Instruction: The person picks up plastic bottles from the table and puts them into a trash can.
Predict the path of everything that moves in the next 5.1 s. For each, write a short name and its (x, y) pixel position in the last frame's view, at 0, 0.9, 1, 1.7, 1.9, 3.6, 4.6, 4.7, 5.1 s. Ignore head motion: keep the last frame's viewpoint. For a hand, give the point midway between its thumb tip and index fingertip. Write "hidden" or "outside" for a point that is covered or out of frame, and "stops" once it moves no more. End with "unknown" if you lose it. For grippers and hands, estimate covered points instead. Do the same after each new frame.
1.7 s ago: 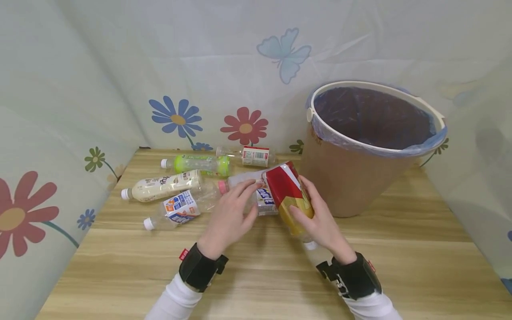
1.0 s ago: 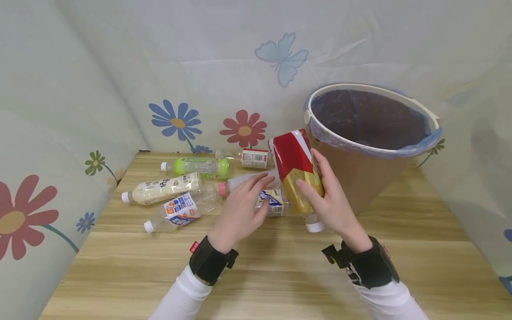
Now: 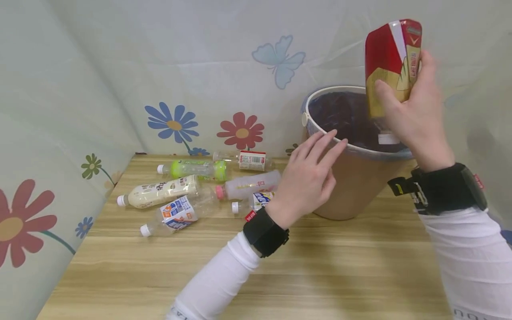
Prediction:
red and gold bottle: (392, 76) (380, 107) (380, 108) hidden hidden hidden hidden hidden hidden
clear bottle with blue and yellow label: (262, 201) (262, 201) (262, 201) (262, 201) (262, 201) (262, 201) (273, 206) (273, 207) (272, 212)
left hand: (339, 155) (339, 157) (339, 157) (339, 158) (330, 159) (275, 200) (273, 207) stops
right hand: (392, 72) (385, 110) (385, 109) (384, 105) (383, 104) (310, 188) (306, 190) stops

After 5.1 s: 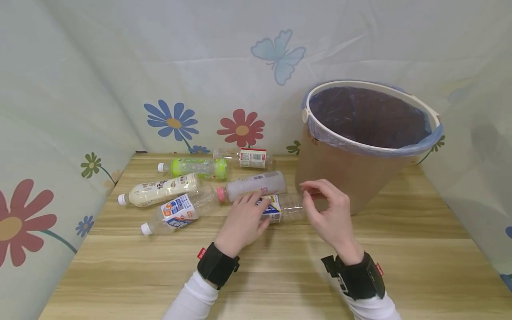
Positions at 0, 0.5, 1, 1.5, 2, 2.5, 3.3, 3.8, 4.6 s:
clear bottle with blue and yellow label: (272, 209) (273, 211) (275, 215) (265, 200) (265, 185) (273, 184) (283, 192) (282, 198) (294, 187)
left hand: (274, 208) (276, 208) (279, 212) (271, 198) (264, 182) (270, 182) (273, 184) stops
right hand: (306, 189) (306, 189) (306, 189) (304, 189) (300, 184) (294, 183) (293, 184) (287, 189) (299, 177)

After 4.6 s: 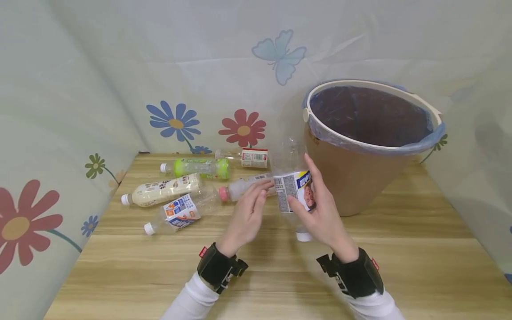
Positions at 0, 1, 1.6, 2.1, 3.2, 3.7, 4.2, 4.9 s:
clear bottle with blue and yellow label: (294, 188) (385, 70) (364, 92) (336, 123) stops
left hand: (274, 186) (332, 148) (339, 151) (340, 151) (263, 163) (259, 176) (264, 185) (262, 189)
right hand: (300, 177) (395, 55) (364, 83) (356, 89) (323, 141) (299, 180) (294, 182) (295, 182)

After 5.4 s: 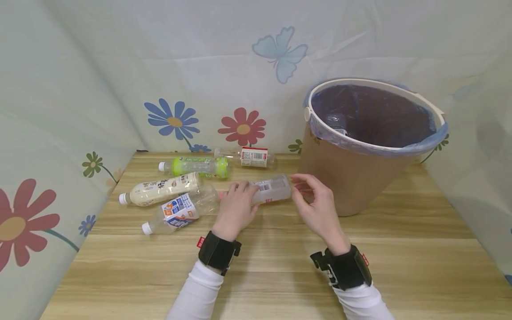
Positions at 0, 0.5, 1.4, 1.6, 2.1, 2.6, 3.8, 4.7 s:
frosted bottle with pink cap: (259, 192) (260, 190) (265, 200) (266, 200) (269, 196) (261, 178) (282, 183) (281, 186)
left hand: (262, 196) (265, 194) (275, 199) (276, 200) (272, 194) (264, 173) (268, 171) (263, 174)
right hand: (295, 183) (296, 183) (295, 182) (294, 183) (295, 183) (298, 178) (290, 176) (284, 180)

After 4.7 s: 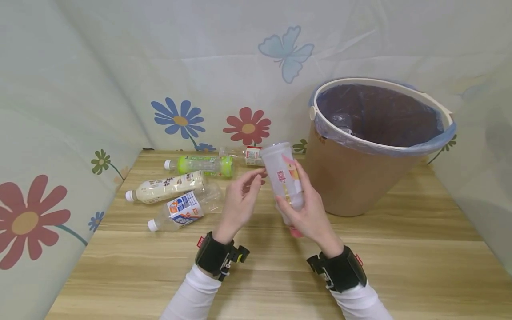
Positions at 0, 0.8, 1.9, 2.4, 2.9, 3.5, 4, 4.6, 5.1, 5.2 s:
frosted bottle with pink cap: (285, 185) (294, 164) (402, 79) (390, 98) (377, 121) (374, 127) stops
left hand: (267, 173) (274, 173) (351, 148) (351, 147) (352, 144) (334, 153) (289, 172) (240, 178) (214, 184) (211, 187)
right hand: (288, 179) (299, 159) (403, 78) (396, 94) (392, 94) (392, 96) (345, 140) (301, 177) (290, 184) (288, 185)

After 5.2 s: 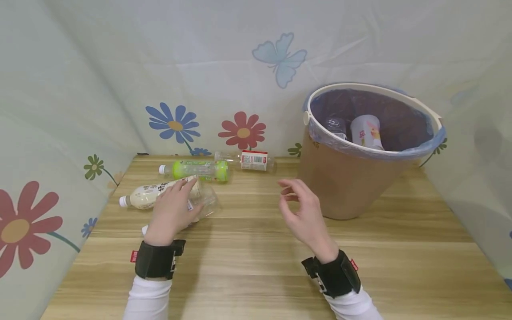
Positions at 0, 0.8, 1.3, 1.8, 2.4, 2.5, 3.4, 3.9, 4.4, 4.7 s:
clear bottle with blue and orange label: (184, 212) (189, 211) (223, 211) (228, 210) (230, 205) (231, 201) (258, 191) (267, 194) (268, 199) (268, 200)
left hand: (205, 191) (201, 204) (235, 204) (236, 206) (238, 201) (240, 197) (259, 183) (260, 186) (257, 188) (256, 190)
right hand: (283, 190) (281, 191) (281, 192) (280, 191) (281, 191) (282, 190) (275, 183) (277, 182) (273, 187) (272, 189)

